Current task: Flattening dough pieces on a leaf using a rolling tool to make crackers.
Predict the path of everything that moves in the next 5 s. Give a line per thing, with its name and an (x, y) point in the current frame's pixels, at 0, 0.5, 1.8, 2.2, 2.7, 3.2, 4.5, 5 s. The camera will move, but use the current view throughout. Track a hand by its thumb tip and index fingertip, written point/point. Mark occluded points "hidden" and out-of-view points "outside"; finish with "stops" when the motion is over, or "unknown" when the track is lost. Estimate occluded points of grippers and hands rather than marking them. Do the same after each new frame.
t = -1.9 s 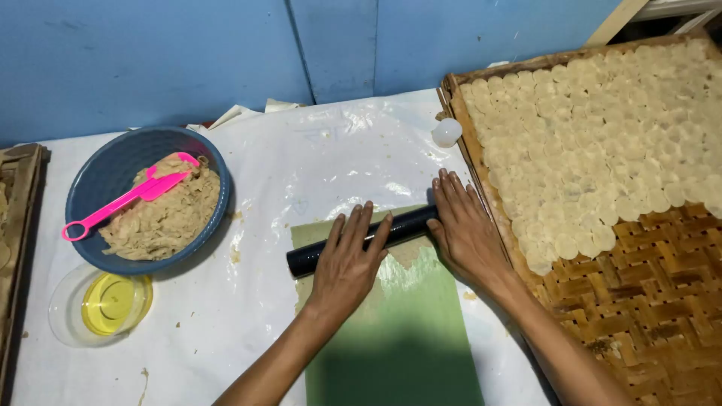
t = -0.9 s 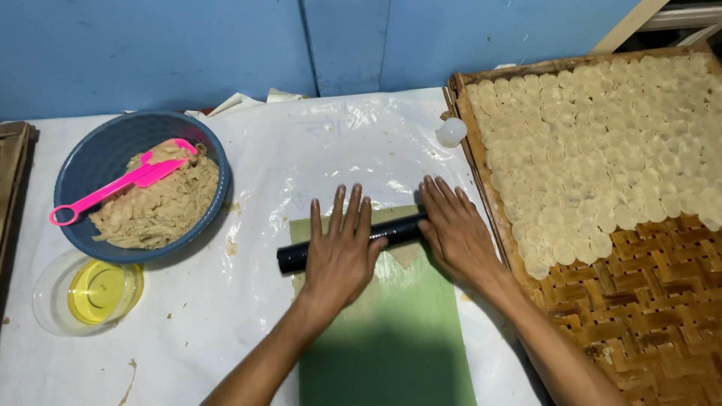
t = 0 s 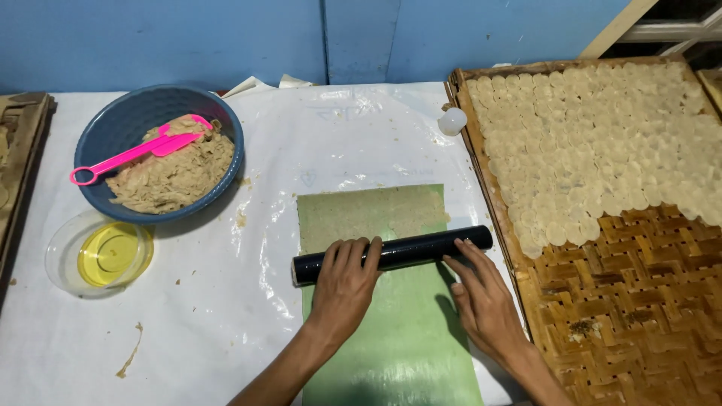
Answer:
black rolling pin: (393, 254) (308, 195) (328, 208) (317, 210) (331, 208) (332, 205) (295, 195) (295, 197)
left hand: (375, 269)/(376, 237) (300, 216)/(292, 183) (296, 245)/(285, 216) (289, 247)/(291, 248) (300, 252)/(292, 226) (300, 249)/(297, 245) (290, 211)/(279, 186) (291, 214)/(280, 189)
right hand: (452, 283)/(446, 259) (405, 308)/(408, 286) (171, 179)/(183, 170) (166, 174)/(165, 161) (178, 184)/(172, 181) (167, 148)/(170, 152) (432, 202)/(433, 194) (436, 200)/(443, 191)

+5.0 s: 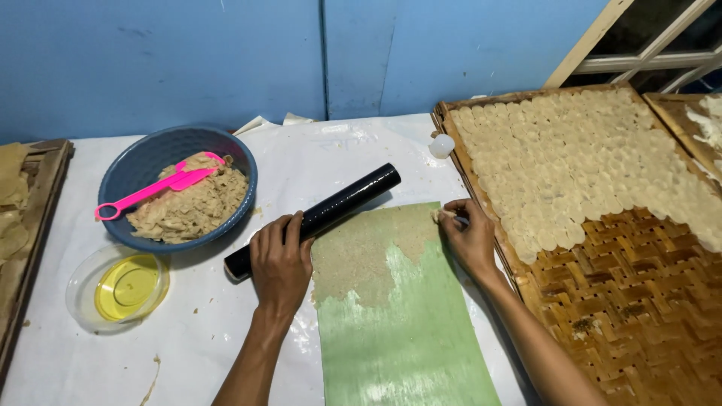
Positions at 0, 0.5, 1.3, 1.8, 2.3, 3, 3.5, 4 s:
black rolling pin: (314, 221) (317, 222) (396, 222) (380, 213) (373, 198) (396, 192) (392, 205) (390, 222)
left hand: (310, 237)/(301, 214) (311, 240)/(301, 216) (385, 235)/(394, 208) (385, 219)/(377, 189) (384, 209)/(370, 181) (398, 200)/(385, 193) (392, 218)/(379, 203) (393, 233)/(394, 206)
right hand: (440, 217)/(445, 208) (443, 240)/(433, 214) (473, 217)/(472, 203) (422, 190)/(419, 171) (409, 156)/(412, 140) (438, 183)/(434, 169) (468, 247)/(464, 244) (433, 190)/(431, 181)

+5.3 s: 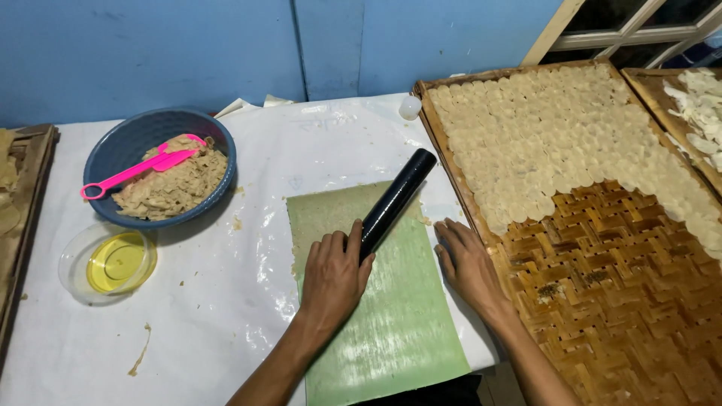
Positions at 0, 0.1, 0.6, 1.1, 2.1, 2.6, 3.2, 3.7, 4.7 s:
black rolling pin: (380, 221) (375, 219) (380, 221) (386, 221) (383, 220) (404, 229) (430, 233) (293, 230) (296, 233)
left hand: (369, 254)/(358, 225) (367, 252)/(354, 223) (372, 256)/(361, 229) (383, 263)/(362, 235) (389, 284)/(366, 249) (415, 298)/(381, 266) (417, 300)/(408, 253) (322, 293)/(289, 264) (332, 294)/(296, 268)
right hand: (437, 248)/(437, 227) (439, 250)/(438, 240) (394, 222)/(399, 202) (340, 193)/(348, 165) (341, 199)/(338, 163) (385, 194)/(384, 172) (462, 206)/(467, 183) (418, 213)/(421, 193) (433, 197)/(431, 179)

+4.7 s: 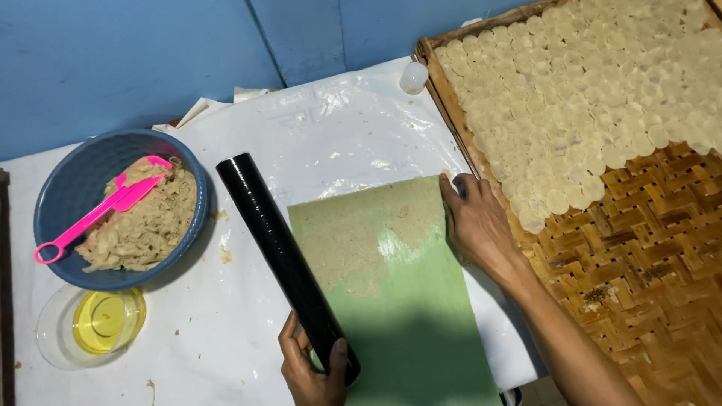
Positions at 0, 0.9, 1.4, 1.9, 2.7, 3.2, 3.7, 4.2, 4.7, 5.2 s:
black rolling pin: (289, 270) (288, 276) (292, 277) (293, 273) (296, 278) (296, 277) (302, 276) (317, 272) (353, 207) (374, 218)
small dough scrap: (461, 261) (461, 261) (461, 261) (461, 261) (461, 271) (389, 252) (367, 250) (374, 257) stops
left hand: (340, 340)/(296, 309) (339, 347)/(296, 318) (341, 347)/(298, 316) (340, 347)/(299, 313) (339, 349)/(302, 316) (337, 349)/(302, 314) (341, 353)/(305, 313) (348, 353)/(312, 310) (332, 293)/(309, 257) (331, 248)/(327, 215)
right hand: (447, 201)/(442, 176) (393, 224)/(395, 215) (380, 235)/(382, 225) (379, 229)/(380, 221) (472, 268)/(474, 255) (399, 251)/(398, 236) (387, 254)/(378, 237) (404, 270)/(386, 240) (406, 224)/(406, 214) (429, 195)/(428, 189)

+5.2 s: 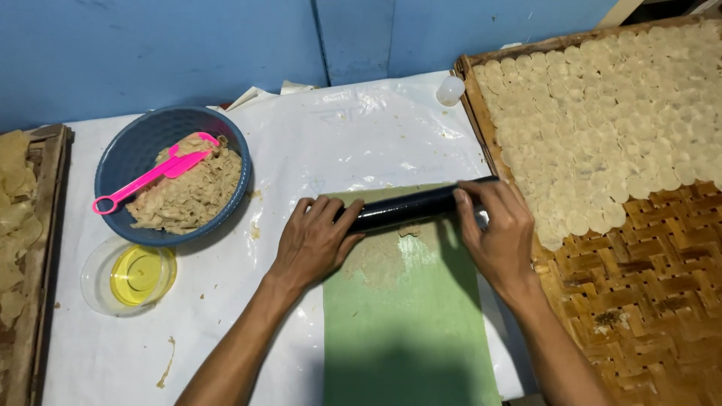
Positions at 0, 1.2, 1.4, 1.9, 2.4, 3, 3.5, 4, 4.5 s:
black rolling pin: (404, 209) (403, 215) (408, 219) (403, 232) (404, 229) (402, 226) (401, 230) (390, 192) (390, 204)
green leaf sheet with flattened dough: (405, 298) (405, 298) (405, 298) (405, 298) (405, 298) (405, 298) (397, 294) (378, 253) (378, 253)
left hand: (360, 233)/(361, 201) (371, 228)/(372, 199) (374, 232)/(376, 201) (387, 243)/(372, 206) (387, 231)/(366, 195) (386, 226)/(370, 190) (376, 247)/(366, 207) (362, 208)/(355, 179) (381, 211)/(361, 174)
right hand: (459, 193)/(458, 188) (439, 202)/(447, 168) (441, 202)/(453, 165) (430, 220)/(442, 188) (431, 219)/(441, 186) (426, 218)/(440, 180) (449, 383)/(432, 331) (420, 289)/(425, 225) (407, 174)/(413, 148)

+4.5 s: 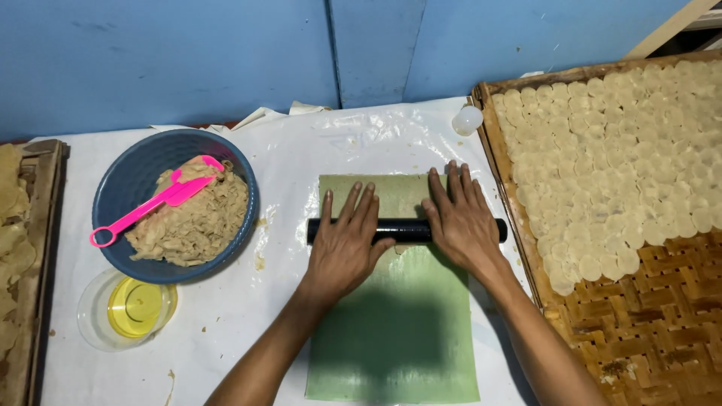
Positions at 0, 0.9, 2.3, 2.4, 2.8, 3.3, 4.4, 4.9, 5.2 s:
black rolling pin: (406, 231) (402, 217) (395, 287) (394, 291) (399, 294) (405, 289) (393, 236) (395, 225) (398, 266)
small dough scrap: (400, 248) (400, 248) (400, 248) (400, 248) (401, 250) (405, 229) hidden hidden hidden
left hand: (398, 241)/(377, 200) (402, 205)/(381, 165) (379, 300)/(366, 269) (371, 302)/(364, 278) (376, 306)/(375, 283) (392, 301)/(388, 268) (385, 247)/(366, 204) (390, 225)/(367, 185) (384, 315)/(366, 270)
right hand: (425, 201)/(432, 172) (428, 173)/(448, 144) (433, 300)/(446, 266) (421, 286)/(424, 260) (401, 256)/(405, 251) (411, 238)/(412, 223) (424, 230)/(431, 193) (425, 202)/(437, 168) (430, 295)/(436, 253)

